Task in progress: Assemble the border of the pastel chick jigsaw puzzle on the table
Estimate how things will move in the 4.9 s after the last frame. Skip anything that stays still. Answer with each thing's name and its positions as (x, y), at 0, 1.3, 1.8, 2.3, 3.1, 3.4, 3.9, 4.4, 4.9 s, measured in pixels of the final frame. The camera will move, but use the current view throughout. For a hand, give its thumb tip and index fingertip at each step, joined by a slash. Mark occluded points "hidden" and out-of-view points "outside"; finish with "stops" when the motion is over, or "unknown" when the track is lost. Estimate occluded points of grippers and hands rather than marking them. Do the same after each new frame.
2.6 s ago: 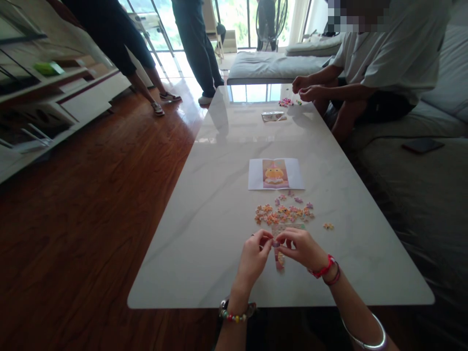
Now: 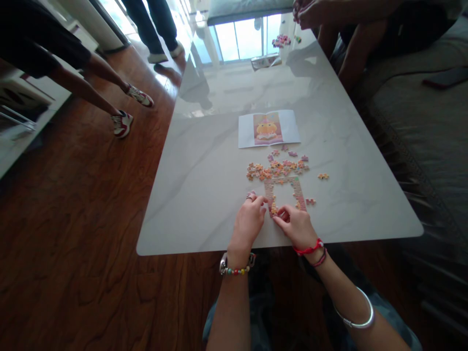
pink and orange puzzle piece: hidden hidden (290, 203) (275, 199) (322, 191) stops
left hand: (264, 209)/(269, 204) (270, 202)/(268, 198) (273, 200)/(276, 200) (276, 208)/(272, 209) (256, 206)/(257, 202) (263, 204)/(268, 202) (266, 206)/(274, 204) (269, 204)/(274, 205) (265, 204)/(272, 204)
right hand: (274, 217)/(276, 217) (272, 210)/(275, 210) (290, 204)/(292, 200) (280, 202)/(283, 202) (289, 202)/(288, 197) (276, 213)/(277, 213) (275, 208)/(273, 209) stops

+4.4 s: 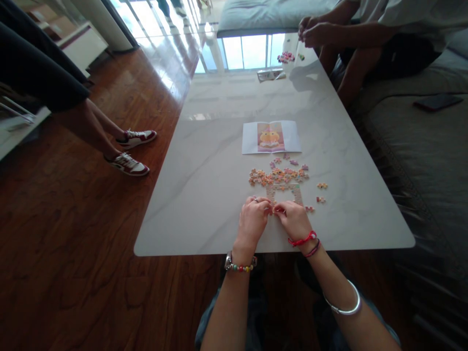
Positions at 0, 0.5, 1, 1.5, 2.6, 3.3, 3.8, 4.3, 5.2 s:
pink puzzle edge piece: (310, 209) (310, 209) (310, 209) (314, 205) (319, 202) (319, 202) (319, 202) (319, 202) (315, 203)
pink and yellow puzzle piece: (272, 208) (273, 209) (268, 208) (258, 212) (272, 220) stops
left hand: (270, 210)/(275, 211) (266, 209)/(273, 210) (265, 208)/(270, 206) (258, 214)/(259, 213) (272, 220)/(269, 219) (269, 212)/(274, 210) (268, 212)/(273, 210) (268, 213)/(273, 210) (250, 205)/(249, 197)
right hand: (277, 211)/(273, 213) (276, 211)/(272, 213) (287, 210)/(280, 208) (314, 205)/(311, 206) (275, 223)/(272, 220) (275, 221)/(267, 218) (276, 222)/(267, 216) (276, 228)/(268, 220) (325, 204)/(320, 202)

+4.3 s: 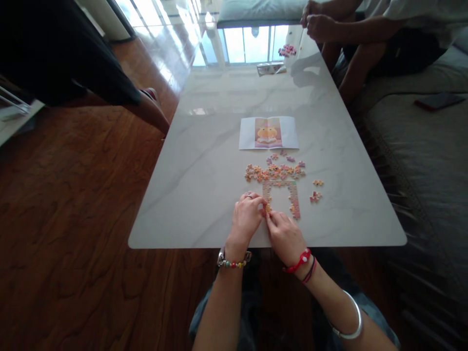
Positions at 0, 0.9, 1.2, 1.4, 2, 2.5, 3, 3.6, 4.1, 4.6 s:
pink puzzle edge piece: (313, 200) (309, 201) (310, 200) (303, 207) (303, 207) (307, 207) (274, 216) (272, 217) (301, 215) (299, 217)
pink and orange puzzle piece: (317, 196) (316, 198) (318, 200) (312, 205) (317, 201) stops
left hand: (262, 210)/(268, 208) (245, 202)/(244, 194) (248, 200)/(247, 197) (250, 199)/(250, 196) (263, 214)/(268, 207) (266, 213)/(271, 208) (266, 214)/(272, 206) (259, 213)/(267, 204) (266, 212)/(271, 206) (269, 214)/(275, 208)
right hand: (270, 225)/(263, 217) (319, 202)/(315, 201) (320, 203)/(316, 199) (320, 203)/(318, 203) (316, 203)/(314, 199) (308, 207)/(309, 208) (277, 217)/(274, 217) (275, 218)/(270, 213) (306, 216)/(302, 214) (304, 219)/(299, 217)

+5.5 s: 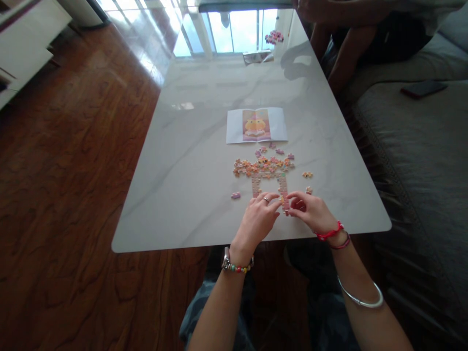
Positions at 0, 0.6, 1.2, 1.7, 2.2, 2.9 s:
left hand: (278, 215)/(285, 205) (279, 214)/(287, 205) (285, 211)/(288, 209) (283, 207)/(287, 207) stops
right hand: (288, 211)/(285, 200) (290, 212)/(288, 211) (291, 212)/(290, 214) (290, 210)/(288, 215) (291, 210)/(289, 215) (297, 199)/(296, 200)

